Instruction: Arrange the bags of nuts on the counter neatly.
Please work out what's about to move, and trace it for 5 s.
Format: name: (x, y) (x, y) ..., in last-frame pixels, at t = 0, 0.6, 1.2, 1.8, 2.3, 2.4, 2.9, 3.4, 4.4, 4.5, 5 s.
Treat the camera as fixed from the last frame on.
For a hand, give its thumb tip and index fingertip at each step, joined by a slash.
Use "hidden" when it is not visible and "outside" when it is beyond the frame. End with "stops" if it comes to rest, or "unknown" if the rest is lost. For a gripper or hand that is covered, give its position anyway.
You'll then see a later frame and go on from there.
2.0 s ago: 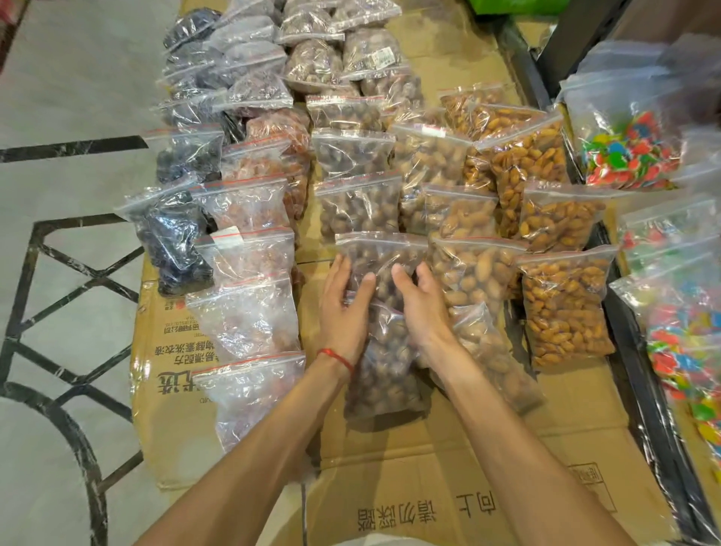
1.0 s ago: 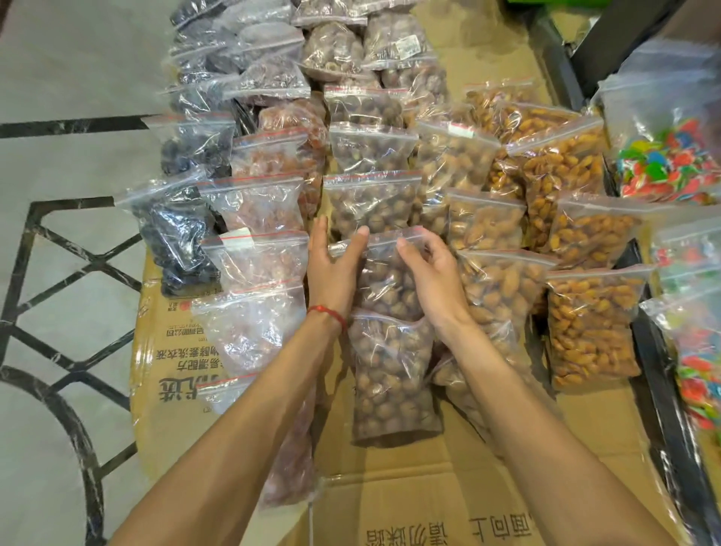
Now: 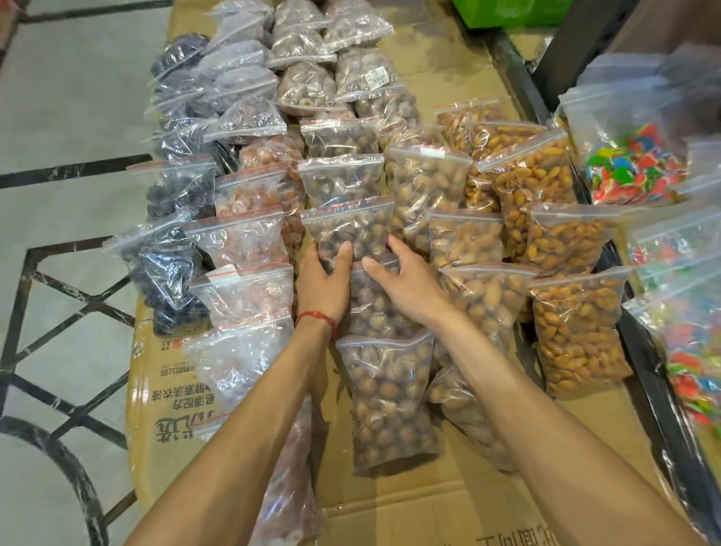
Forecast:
clear bag of pecans: (465, 238) (465, 238) (465, 238) (465, 238) (465, 238) (465, 238) (465, 238) (460, 242) (444, 234) stops
left hand: (349, 241)/(321, 236) (363, 343)/(351, 294) (401, 422)/(384, 350) (554, 413)/(513, 347) (542, 335)/(500, 273) (525, 312)/(489, 254) (462, 219)/(430, 178) (433, 227)/(405, 196) (451, 250)/(416, 239) (452, 239)/(404, 230) (468, 222)/(408, 221)
right hand: (360, 256)/(384, 233) (425, 350)/(428, 302) (479, 436)/(514, 364) (640, 427)/(635, 342) (610, 344)/(600, 272) (587, 318)/(583, 253) (491, 218)/(492, 182) (493, 239)/(490, 206) (483, 250)/(474, 228) (479, 245)/(475, 226) (469, 223)/(457, 230)

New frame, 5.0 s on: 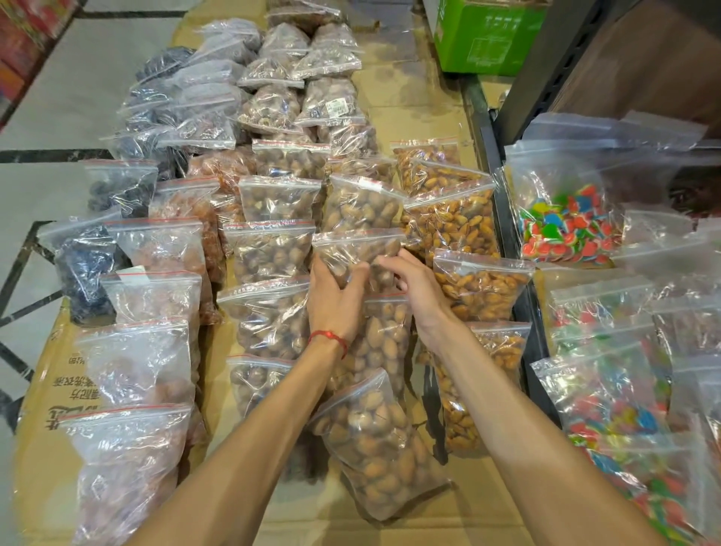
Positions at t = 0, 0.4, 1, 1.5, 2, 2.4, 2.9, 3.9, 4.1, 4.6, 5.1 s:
left hand: (371, 257)/(330, 247) (378, 261)/(342, 253) (362, 254)/(339, 249) (369, 241)/(350, 245) (352, 210)/(326, 196) (353, 213)/(325, 203) (364, 221)/(334, 193) (354, 270)/(332, 238) (367, 331)/(332, 293) (373, 337)/(349, 319) (376, 333)/(362, 319)
right hand: (376, 258)/(373, 263) (383, 256)/(390, 243) (386, 251)/(382, 242) (381, 246)/(393, 255) (368, 216)/(398, 187) (370, 207)/(394, 183) (375, 213)/(402, 187) (398, 268)/(421, 238) (416, 315)/(430, 278) (392, 339)/(420, 310) (381, 329)/(406, 303)

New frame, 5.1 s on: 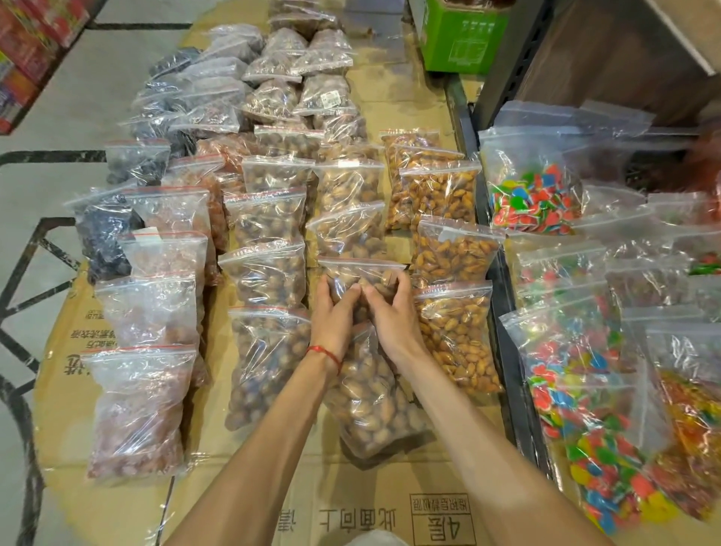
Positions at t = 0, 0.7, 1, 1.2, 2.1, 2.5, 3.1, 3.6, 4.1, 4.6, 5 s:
clear bag of pecans: (374, 397) (374, 397) (374, 397) (374, 397) (359, 388) (370, 381) (376, 380) (370, 396) stops
left hand: (361, 286)/(349, 276) (357, 271)/(331, 259) (355, 285)/(335, 268) (347, 285)/(322, 267) (359, 407)/(335, 383) (360, 385)/(328, 356) (368, 357)/(341, 344) (353, 316)/(314, 292) (352, 279)/(330, 271) (346, 225)/(309, 220) (346, 228)/(325, 224)
right hand: (365, 282)/(388, 265) (372, 270)/(385, 263) (377, 276)/(395, 271) (363, 272)/(378, 271) (376, 389)/(385, 357) (393, 379)/(397, 354) (384, 337)/(399, 324) (379, 289)/(403, 269) (367, 274)/(375, 271) (364, 225)/(382, 211) (364, 231)/(365, 236)

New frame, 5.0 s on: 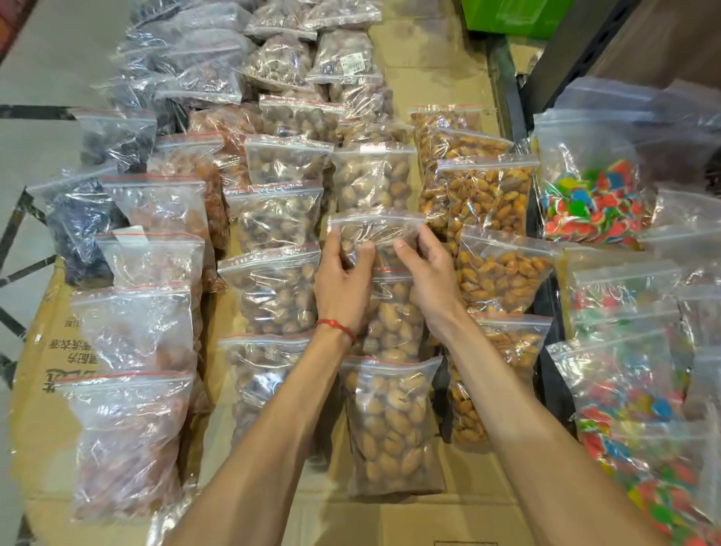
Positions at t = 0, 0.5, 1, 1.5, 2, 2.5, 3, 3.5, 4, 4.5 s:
left hand: (373, 237)/(345, 225) (366, 236)/(332, 224) (363, 243)/(340, 237) (371, 279)/(355, 244) (412, 362)/(394, 312) (532, 412)/(498, 342) (546, 313)/(518, 251) (492, 208)/(458, 179) (493, 176)/(427, 169) (490, 177)/(436, 177)
right hand: (393, 239)/(392, 243) (382, 235)/(405, 220) (381, 237)/(403, 228) (418, 286)/(423, 250) (497, 383)/(521, 320) (623, 418)/(626, 346) (616, 318)/(626, 260) (532, 198)/(544, 172) (504, 184)/(500, 178) (509, 154)/(506, 166)

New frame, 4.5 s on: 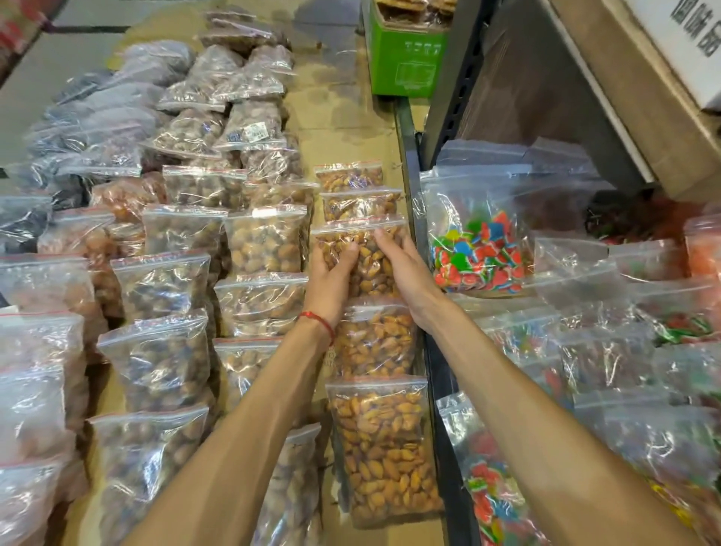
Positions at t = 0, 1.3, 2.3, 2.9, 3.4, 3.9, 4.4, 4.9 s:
clear bag of almonds: (384, 451) (384, 451) (384, 447) (385, 437) (379, 427) (371, 429) (375, 429) (379, 445)
left hand: (362, 238)/(331, 235) (356, 240)/(348, 244) (380, 451)/(329, 408) (369, 438)/(336, 396) (362, 396)/(323, 368) (357, 396)/(322, 371) (360, 394)/(325, 368) (368, 405)/(312, 362)
right hand: (374, 218)/(396, 221) (370, 235)/(370, 242) (399, 435)/(414, 389) (398, 434)/(396, 400) (397, 384)/(414, 358) (383, 382)/(392, 354) (382, 385)/(390, 357) (396, 398)/(423, 354)

